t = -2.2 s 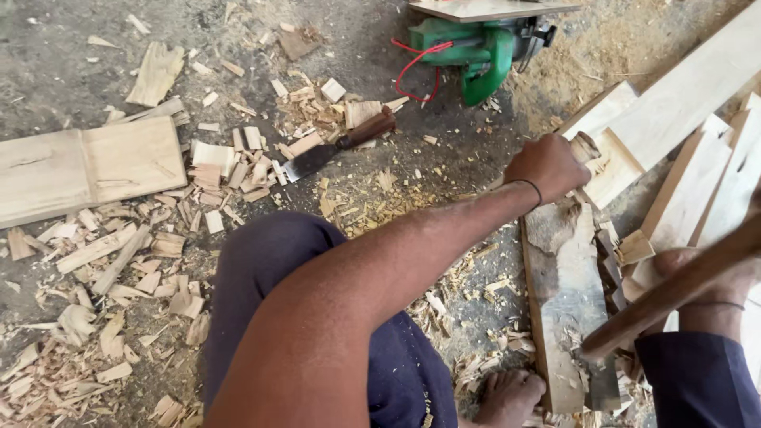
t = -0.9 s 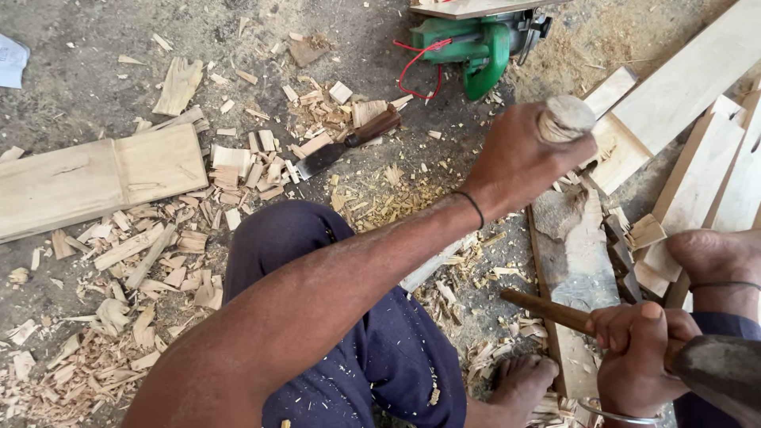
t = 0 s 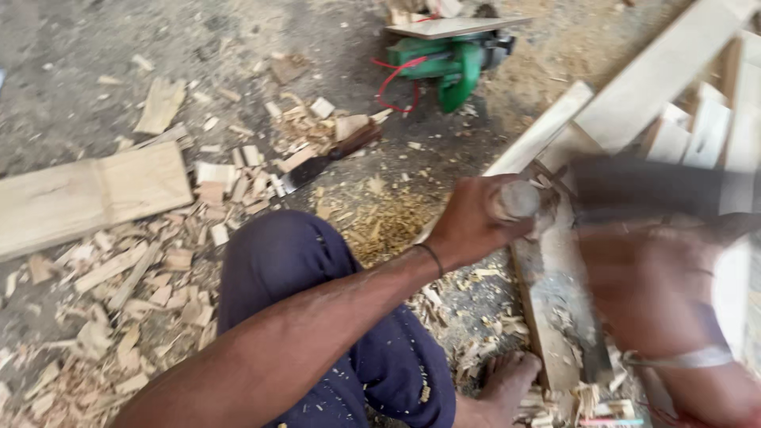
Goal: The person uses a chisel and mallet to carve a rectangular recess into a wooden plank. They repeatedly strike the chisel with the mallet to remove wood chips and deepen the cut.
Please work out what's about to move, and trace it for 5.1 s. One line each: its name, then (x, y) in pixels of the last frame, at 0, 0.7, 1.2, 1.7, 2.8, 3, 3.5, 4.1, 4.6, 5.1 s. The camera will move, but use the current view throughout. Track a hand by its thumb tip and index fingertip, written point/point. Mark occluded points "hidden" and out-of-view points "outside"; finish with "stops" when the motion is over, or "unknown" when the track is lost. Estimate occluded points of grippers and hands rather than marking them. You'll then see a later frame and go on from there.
chisel with round pale wooden handle: (514, 202) (426, 279) (502, 169) (524, 179) (540, 149) (529, 138) (531, 138) (554, 129) (593, 73) (555, 63)
iron-headed hammer with wooden handle: (642, 208) (607, 333) (611, 332) (608, 331) (617, 343) (613, 337) (620, 345) (613, 339) (621, 347) (628, 361)
left hand: (531, 223)/(529, 200) (470, 296)/(454, 281) (544, 182)/(528, 176) (552, 201)/(541, 188) (537, 164)/(527, 170) (537, 157)/(520, 162) (555, 142)/(527, 161) (585, 138)/(555, 145) (620, 111)/(597, 72) (589, 71)/(576, 64)
right hand: (565, 245)/(588, 252) (578, 292)/(580, 315) (582, 293)/(585, 315) (600, 300)/(598, 335) (621, 312)/(612, 333) (621, 312)/(615, 334) (624, 320)/(613, 346) (616, 313)/(606, 339) (624, 319)/(613, 347) (604, 329)/(584, 339)

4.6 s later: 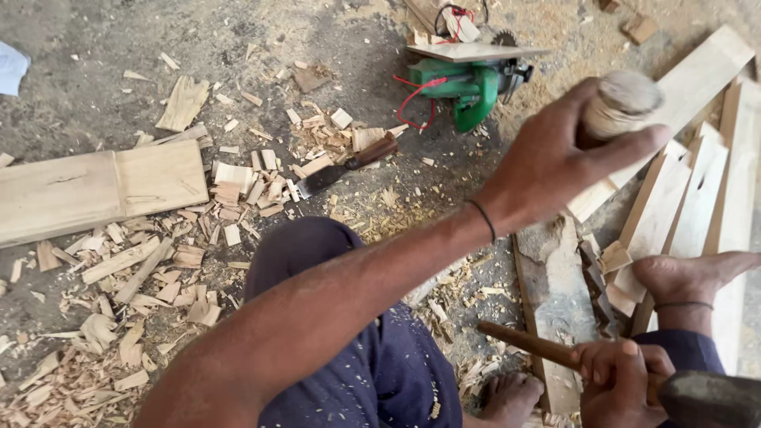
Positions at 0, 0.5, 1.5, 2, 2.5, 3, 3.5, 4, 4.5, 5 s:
chisel with round pale wooden handle: (616, 111) (579, 98) (535, 188) (500, 149) (600, 138) (577, 201) (583, 190) (591, 202) (595, 219) (565, 225)
iron-headed hammer with wooden handle: (624, 372) (631, 386) outside outside (610, 289) (592, 316) (597, 271) (596, 273) (604, 305) (640, 259)
left hand: (642, 148)/(617, 109) (611, 108)/(598, 100) (564, 206)/(549, 186) (543, 187)/(530, 139) (628, 162)/(611, 146) (595, 230)/(585, 185) (594, 222)/(593, 172) (600, 228)/(596, 180) (601, 247)/(609, 197) (586, 254)/(597, 202)
right hand: (628, 345)/(616, 372) (609, 353)/(588, 362) outside outside (591, 271)/(576, 283) (598, 302)/(585, 319) (592, 247)/(590, 267) (591, 254)/(588, 274) (456, 323)/(466, 327) (462, 335)/(463, 336)

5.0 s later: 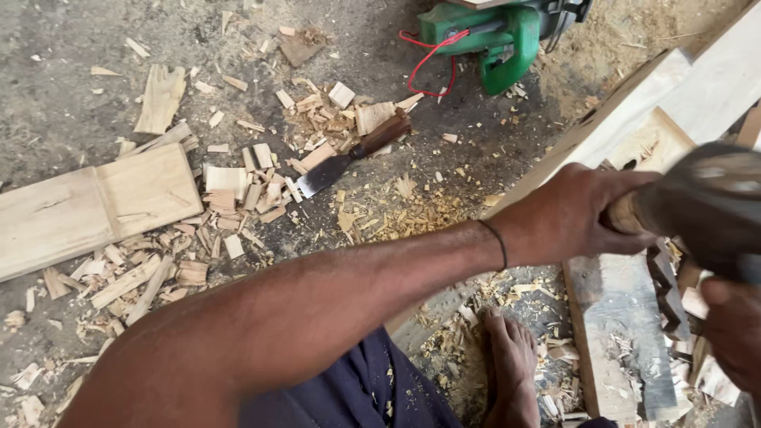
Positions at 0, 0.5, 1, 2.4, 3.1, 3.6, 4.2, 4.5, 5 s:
chisel with round pale wooden handle: (625, 214) (653, 202) (671, 133) (642, 187) (604, 226) (634, 182) (647, 206) (696, 185) (694, 191)
iron-headed hammer with wooden handle: (719, 232) (699, 267) (671, 318) (722, 193) (717, 223) (660, 322) (664, 315) (668, 319) (695, 330)
left hand: (654, 254)/(673, 183) (649, 243)/(655, 180) (669, 174)/(636, 179) (665, 234)/(674, 166) (635, 265)/(638, 224) (660, 201)/(641, 186) (663, 248)/(668, 180) (703, 228)/(706, 150) (697, 233)/(714, 159)
right hand: (495, 319)/(497, 316) (486, 339)/(483, 329) (672, 310)/(653, 323) (488, 325)/(492, 319) (692, 283)/(690, 283) (656, 294)/(644, 326) (681, 300)/(677, 337) (673, 298)/(665, 330) (500, 317)/(502, 325)

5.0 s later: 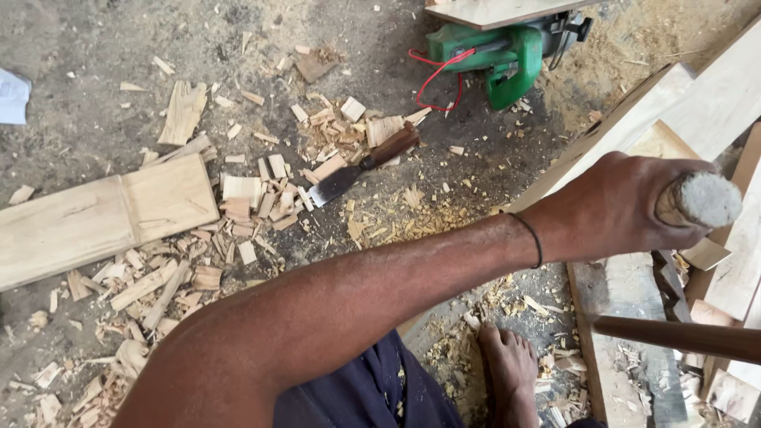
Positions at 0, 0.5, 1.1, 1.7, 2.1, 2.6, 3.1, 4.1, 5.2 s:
chisel with round pale wooden handle: (693, 201) (667, 206) (624, 208) (627, 222) (669, 134) (646, 168) (679, 197) (649, 218) (676, 196)
iron-headed hammer with wooden handle: (702, 339) outside (720, 243) (728, 241) (681, 351) (665, 342) (669, 340) (668, 346) hidden
left hand: (697, 241)/(711, 171) (679, 244)/(683, 187) (655, 255)/(654, 212) (628, 266)/(628, 226) (664, 181)/(654, 178) (665, 215)/(669, 167) (686, 244)/(707, 184) (661, 273)/(686, 208) (681, 237)/(693, 191)
right hand: (507, 325)/(509, 333) (493, 353)/(487, 335) (492, 338)/(493, 336) (482, 353)/(482, 333) (660, 326)/(653, 360) (685, 321)/(676, 346) (688, 316)/(683, 345) (677, 329)/(675, 346) (500, 345)/(500, 333)

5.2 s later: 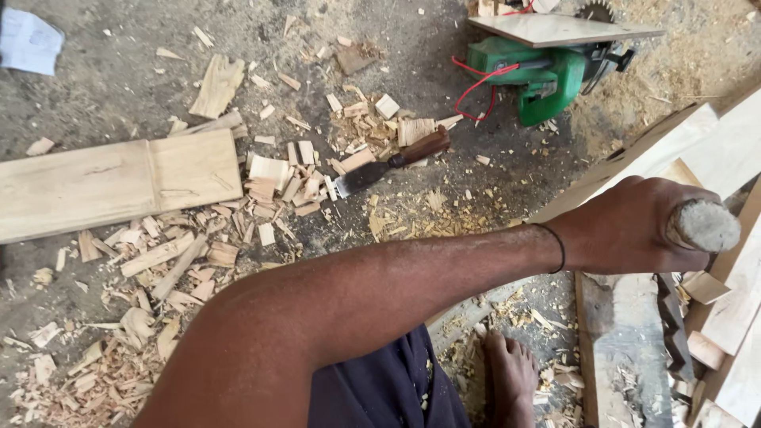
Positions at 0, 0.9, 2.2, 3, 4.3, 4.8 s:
chisel with round pale wooden handle: (698, 226) (638, 247) (699, 217) (535, 252) (686, 215) (683, 261)
iron-headed hammer with wooden handle: hidden (712, 266) (686, 378) (704, 365) (690, 377) (684, 373)
left hand: (700, 265)/(713, 223) (633, 290)/(644, 252) (698, 248)/(687, 235) (528, 265)/(519, 227) (721, 264)/(712, 222) (696, 311)/(716, 246)
right hand: (493, 356)/(494, 344) (482, 369)/(483, 337) (685, 347)/(678, 384) (675, 319)/(668, 348) (694, 344)/(681, 373) (647, 340)/(643, 353)

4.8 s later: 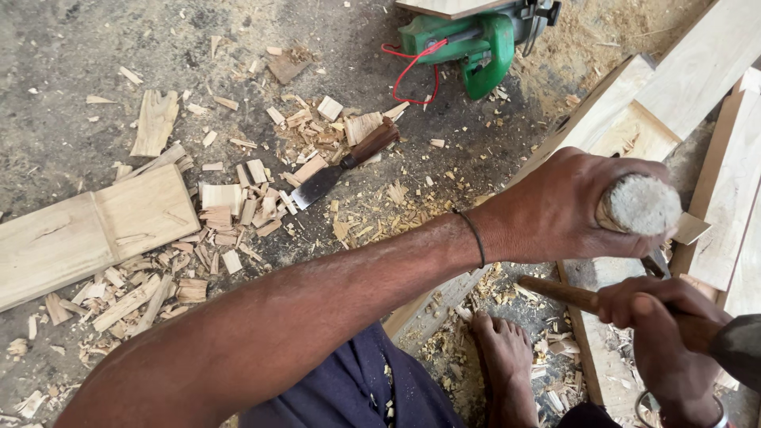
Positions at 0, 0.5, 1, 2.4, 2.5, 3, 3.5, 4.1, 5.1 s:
chisel with round pale wooden handle: (634, 207) (626, 201) (623, 197) (632, 145) (631, 159) (638, 181) (640, 223) (641, 198) (632, 204)
iron-headed hammer with wooden handle: (660, 319) (752, 352) outside (666, 328) (675, 341) (656, 350) (665, 340) (720, 164) hidden
left hand: (653, 256)/(664, 185) (642, 244)/(648, 178) (643, 235)/(642, 189) (632, 172)/(614, 173) (632, 201)/(623, 184) (655, 233)/(659, 167) (648, 276)/(676, 199) (644, 244)/(661, 189) (631, 245)/(641, 197)
right hand: (620, 293)/(619, 307) (487, 332)/(485, 321) (481, 324)/(480, 316) (662, 290)/(659, 327) (659, 304)/(657, 338) (651, 323)/(640, 352) (587, 300)/(577, 306) (497, 319)/(504, 309) (492, 331)/(487, 313)

